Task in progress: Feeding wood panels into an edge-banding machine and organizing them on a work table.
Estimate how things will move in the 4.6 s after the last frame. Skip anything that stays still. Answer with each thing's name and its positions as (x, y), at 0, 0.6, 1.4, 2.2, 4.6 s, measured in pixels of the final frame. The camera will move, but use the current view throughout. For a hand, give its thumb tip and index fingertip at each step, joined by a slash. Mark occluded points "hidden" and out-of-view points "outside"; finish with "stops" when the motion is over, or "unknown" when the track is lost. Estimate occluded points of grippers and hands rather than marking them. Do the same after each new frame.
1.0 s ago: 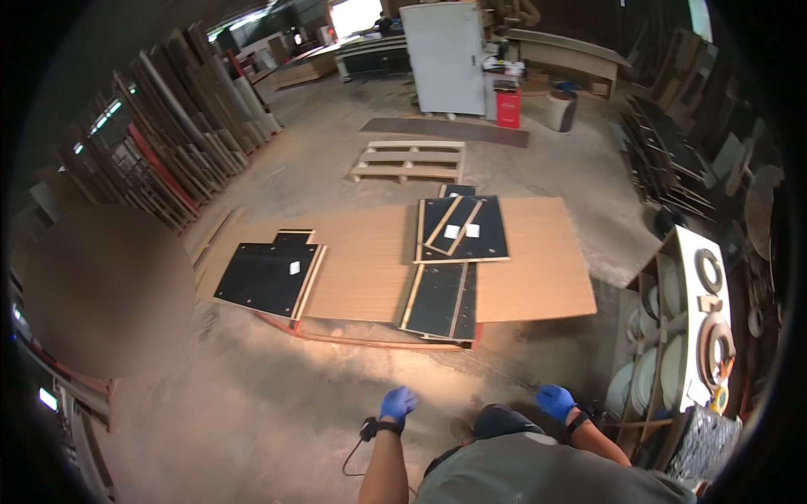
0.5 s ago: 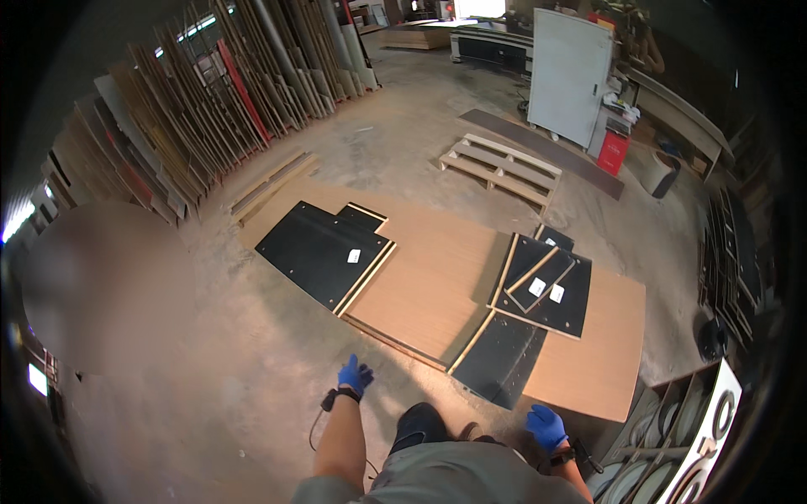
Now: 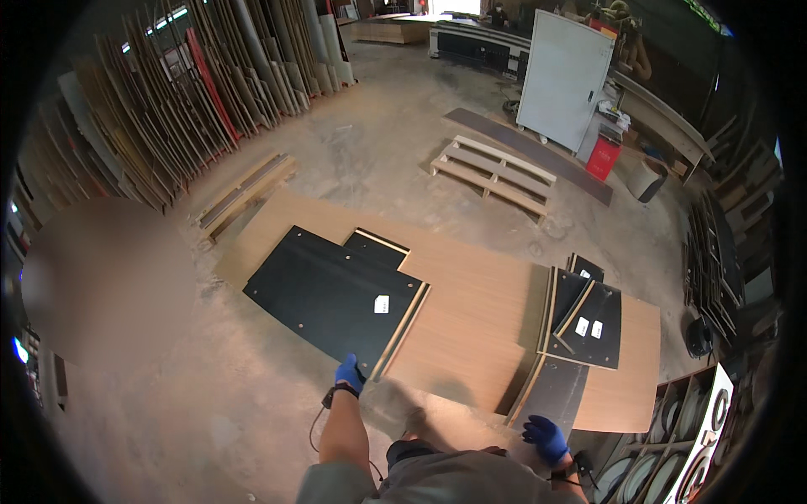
large black panel with white label: (333, 299) (343, 344) (605, 315) hidden hidden
left hand: (353, 351)/(361, 357) (319, 405)/(329, 412) (449, 365)/(443, 370) outside outside
right hand: (532, 423)/(531, 415) (414, 366)/(426, 365) (595, 443)/(597, 425) unknown

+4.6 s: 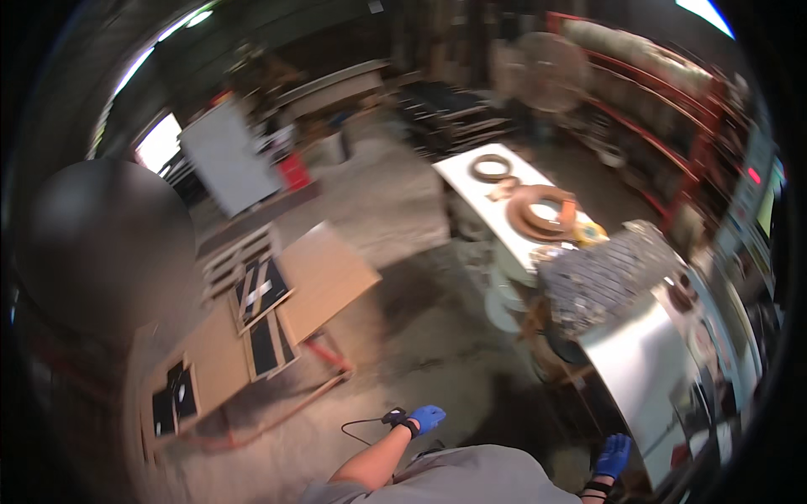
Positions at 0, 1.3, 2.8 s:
left hand: (441, 416)/(442, 413) (231, 448)/(239, 449) (205, 428)/(205, 432)
right hand: (627, 438)/(626, 430) (244, 345)/(243, 344) (203, 363)/(205, 369)

